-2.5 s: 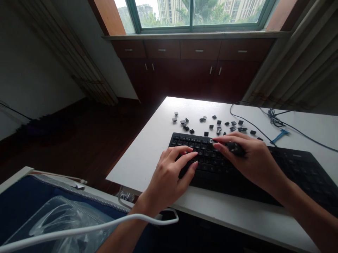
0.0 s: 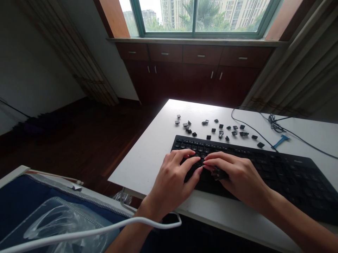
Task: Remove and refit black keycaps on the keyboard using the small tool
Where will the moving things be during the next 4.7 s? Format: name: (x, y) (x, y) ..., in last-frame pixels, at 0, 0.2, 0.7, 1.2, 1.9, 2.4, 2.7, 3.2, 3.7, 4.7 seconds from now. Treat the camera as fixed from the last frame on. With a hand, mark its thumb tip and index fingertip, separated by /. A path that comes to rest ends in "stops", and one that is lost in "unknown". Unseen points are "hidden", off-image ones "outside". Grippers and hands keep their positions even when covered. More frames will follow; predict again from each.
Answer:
black keycap puller: (220, 174) (224, 170) (221, 175) (221, 174) (233, 160) (214, 149) (236, 139) (231, 136) (256, 124) (226, 167)
right hand: (217, 170)/(206, 166) (220, 168)/(208, 163) (219, 170)/(206, 166) (220, 171)/(206, 166) (215, 159)/(222, 162) (199, 136)/(214, 160) (216, 128)/(230, 155) (204, 127)/(222, 154) (221, 114)/(245, 144) (216, 166)/(206, 161)

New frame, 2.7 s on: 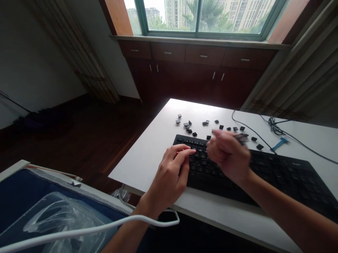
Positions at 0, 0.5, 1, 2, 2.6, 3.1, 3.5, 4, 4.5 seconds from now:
black keycap puller: (236, 140) (231, 136) (256, 125) (225, 167) (221, 170) (247, 150) (225, 165) (222, 170) (223, 170)
left hand: (187, 161)/(196, 152) (186, 161)/(195, 152) (186, 161)/(195, 152) (193, 165)/(199, 158) unknown
right hand: (216, 128)/(229, 155) (205, 126)/(222, 154) (222, 115)/(244, 144) (215, 166)/(205, 161) (216, 168)/(204, 162) (220, 145)/(234, 163) (212, 164)/(208, 161) (216, 169)/(206, 163) (216, 168)/(206, 164)

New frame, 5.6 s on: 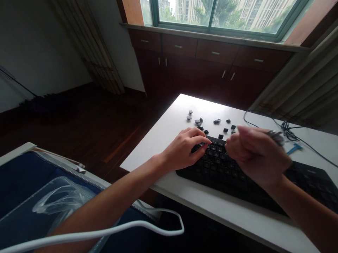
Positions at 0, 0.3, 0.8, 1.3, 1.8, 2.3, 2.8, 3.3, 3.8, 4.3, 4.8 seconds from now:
black keycap puller: (267, 140) (258, 142) (302, 137) (278, 182) (267, 192) (261, 201) stops
left hand: (206, 146)/(212, 144) (204, 145)/(211, 142) (206, 148)/(210, 144) (214, 172)/(220, 158) (207, 170)/(217, 158) (209, 169)/(216, 156) (209, 170)/(220, 158) (211, 171)/(217, 156) (209, 168)/(212, 156) (210, 168)/(214, 155) (210, 170)/(214, 158)
right hand: (235, 130)/(251, 159) (228, 132)/(242, 159) (271, 125)/(289, 160) (259, 173)/(260, 172) (254, 179)/(252, 179) (248, 186)/(241, 174) (245, 187)/(238, 174) stops

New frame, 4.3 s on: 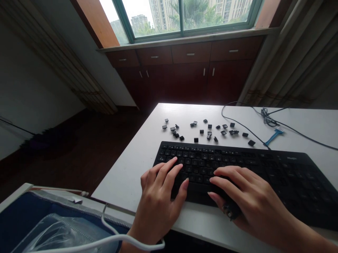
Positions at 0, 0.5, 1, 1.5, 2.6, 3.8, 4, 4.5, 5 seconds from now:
black keycap puller: (231, 209) (231, 209) (222, 200) (222, 210) (226, 207) (231, 198) (244, 196) (260, 181) (257, 182)
left hand: (182, 180)/(183, 165) (182, 182)/(185, 168) (185, 183)/(188, 166) (182, 182)/(183, 166) (182, 182)/(184, 166) (190, 188)/(195, 169) (189, 187)/(192, 167) (244, 192)/(238, 177) (230, 185)/(229, 172)
right hand: (217, 194)/(212, 183) (217, 194)/(211, 182) (209, 188)/(204, 172) (208, 192)/(205, 175) (212, 192)/(210, 172) (217, 186)/(222, 185) (222, 186)/(236, 194) (263, 164)/(257, 180) (269, 169)/(250, 182)

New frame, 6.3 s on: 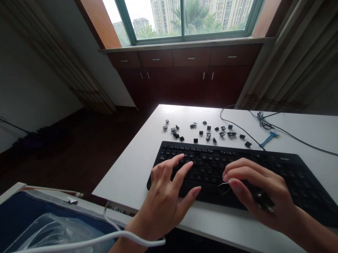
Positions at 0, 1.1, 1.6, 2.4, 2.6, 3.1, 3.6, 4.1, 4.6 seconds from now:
black keycap puller: (254, 195) (263, 166) (245, 140) (221, 143) (219, 144) (216, 150) (224, 158) (238, 133) (247, 140)
left hand: (192, 187)/(192, 163) (226, 167)/(231, 162) (213, 160)/(218, 163) (197, 175)/(199, 164) (197, 176)/(198, 165) (207, 183)/(206, 155) (207, 180)/(206, 155) (201, 173)/(203, 164) (225, 189)/(225, 175)
right hand: (231, 184)/(227, 185) (244, 160)/(238, 162) (233, 120)/(236, 145) (206, 132)/(211, 153) (203, 133)/(210, 155) (196, 142)/(208, 164) (203, 145)/(214, 173) (235, 115)/(230, 144) (251, 123)/(242, 148)

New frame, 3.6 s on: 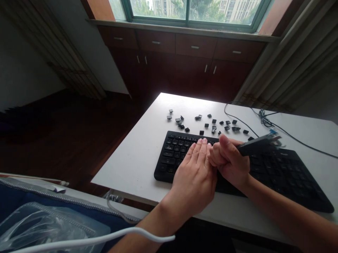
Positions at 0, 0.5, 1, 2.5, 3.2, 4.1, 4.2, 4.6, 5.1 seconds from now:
black keycap puller: (246, 148) (261, 125) (267, 133) (252, 136) (253, 136) (258, 136) (260, 137) (258, 138) (256, 138)
left hand: (216, 170)/(216, 146) (212, 163)/(214, 155) (239, 179)/(239, 166) (206, 165)/(215, 161) (204, 164)/(214, 163) (205, 163)/(215, 161) (204, 162)/(215, 160) (204, 162)/(215, 160) (201, 164)/(215, 160)
right hand: (224, 135)/(230, 163) (262, 107)/(249, 136) (274, 116)/(259, 141) (245, 129)/(239, 135) (245, 126)/(243, 129) (252, 123)/(249, 133) (256, 121)/(253, 136) (251, 123)/(251, 135) (253, 122)/(249, 136)

